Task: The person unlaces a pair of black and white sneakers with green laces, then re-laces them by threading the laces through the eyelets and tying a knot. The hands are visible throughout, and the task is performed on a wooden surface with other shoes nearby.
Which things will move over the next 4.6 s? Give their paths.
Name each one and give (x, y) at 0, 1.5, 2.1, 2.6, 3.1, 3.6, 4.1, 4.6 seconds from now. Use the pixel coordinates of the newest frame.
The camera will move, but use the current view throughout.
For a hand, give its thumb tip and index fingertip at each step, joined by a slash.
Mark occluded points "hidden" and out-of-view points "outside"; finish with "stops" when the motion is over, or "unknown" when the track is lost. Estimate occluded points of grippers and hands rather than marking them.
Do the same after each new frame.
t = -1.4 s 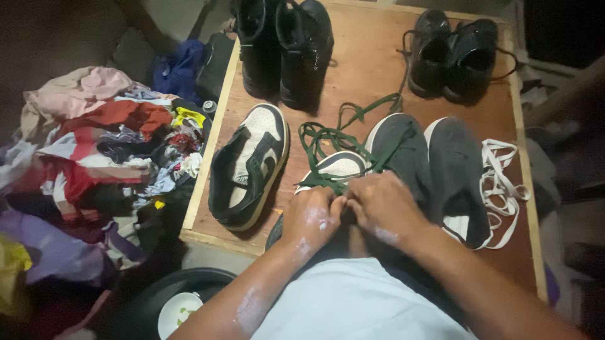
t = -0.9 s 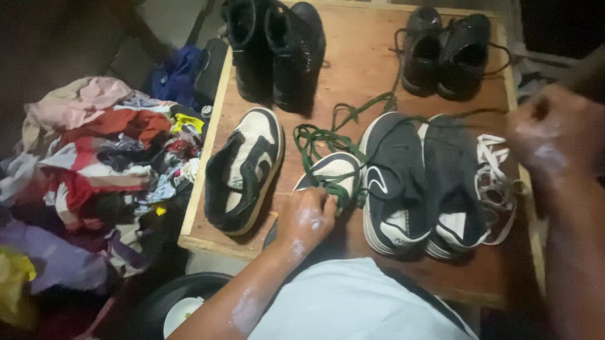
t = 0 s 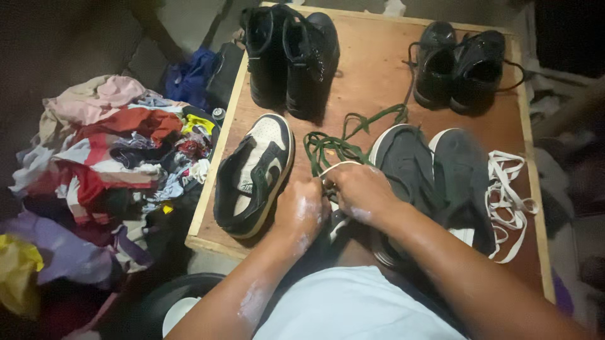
black and white sneaker: (326, 215) (317, 220) (317, 228) (321, 221) (326, 216) stops
green shoelace: (340, 178) (334, 176) (339, 184) (329, 182) (332, 200) (337, 206) (332, 213) (344, 195)
left hand: (321, 200)/(316, 195) (315, 189)/(310, 186) (313, 183)/(310, 183) (312, 184)/(305, 186) (317, 184)/(309, 184) stops
right hand: (338, 190)/(329, 183) (326, 192)/(337, 194) (326, 210)/(351, 221) (333, 224)/(336, 228) (329, 211)/(343, 206) (356, 256)/(379, 250) (326, 220)/(338, 203) (332, 161)/(329, 191)

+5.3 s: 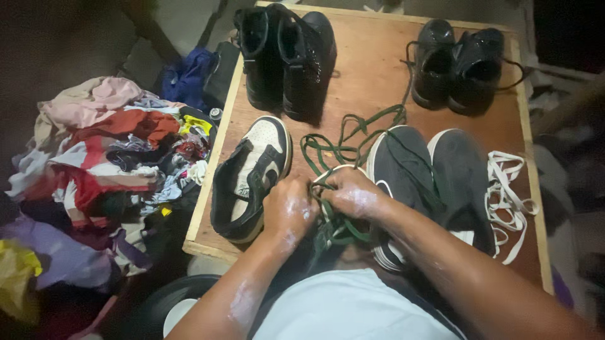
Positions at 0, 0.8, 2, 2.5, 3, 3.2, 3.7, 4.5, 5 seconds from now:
green shoelace: (336, 210) (359, 247) (353, 215) (347, 193) (356, 191) (357, 200) (364, 218) (356, 216) (357, 218)
left hand: (312, 192)/(308, 190) (310, 187)/(304, 188) (321, 200)/(319, 187) (326, 195)/(327, 173) (328, 200)/(316, 185) (328, 199)/(317, 184) (321, 198)/(318, 184) stops
right hand: (321, 197)/(319, 198) (396, 287)/(401, 283) (333, 187)/(329, 184) (315, 191)/(303, 195) (404, 94)/(391, 66) (381, 95)/(399, 43) (328, 186)/(310, 175) (333, 189)/(326, 187) (334, 193)/(327, 188)

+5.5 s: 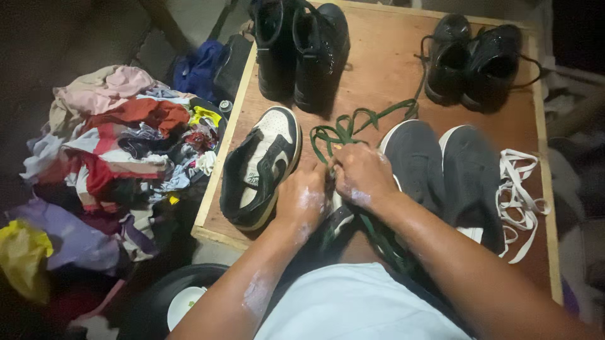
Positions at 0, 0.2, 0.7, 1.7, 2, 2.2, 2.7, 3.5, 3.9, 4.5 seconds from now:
green shoelace: (362, 213) (364, 213) (358, 201) (359, 186) (324, 165) (322, 161) (322, 160) (342, 192) (329, 165) (337, 190)
left hand: (323, 180)/(323, 172) (325, 177)/(326, 170) (322, 177)/(321, 168) (310, 147)/(322, 163) (322, 158)/(313, 163) (328, 183)/(316, 175) (322, 170)/(317, 169) (318, 167)/(311, 165) (327, 170)/(321, 169) (324, 169)/(318, 168)
right hand: (338, 169)/(338, 168) (342, 161)/(340, 158) (345, 162)/(345, 160) (369, 161)/(369, 129) (342, 206)/(343, 191) (338, 191)/(340, 182) (329, 177)/(337, 172) (362, 216)/(364, 207) (331, 178)/(343, 175) (330, 199)/(340, 197)

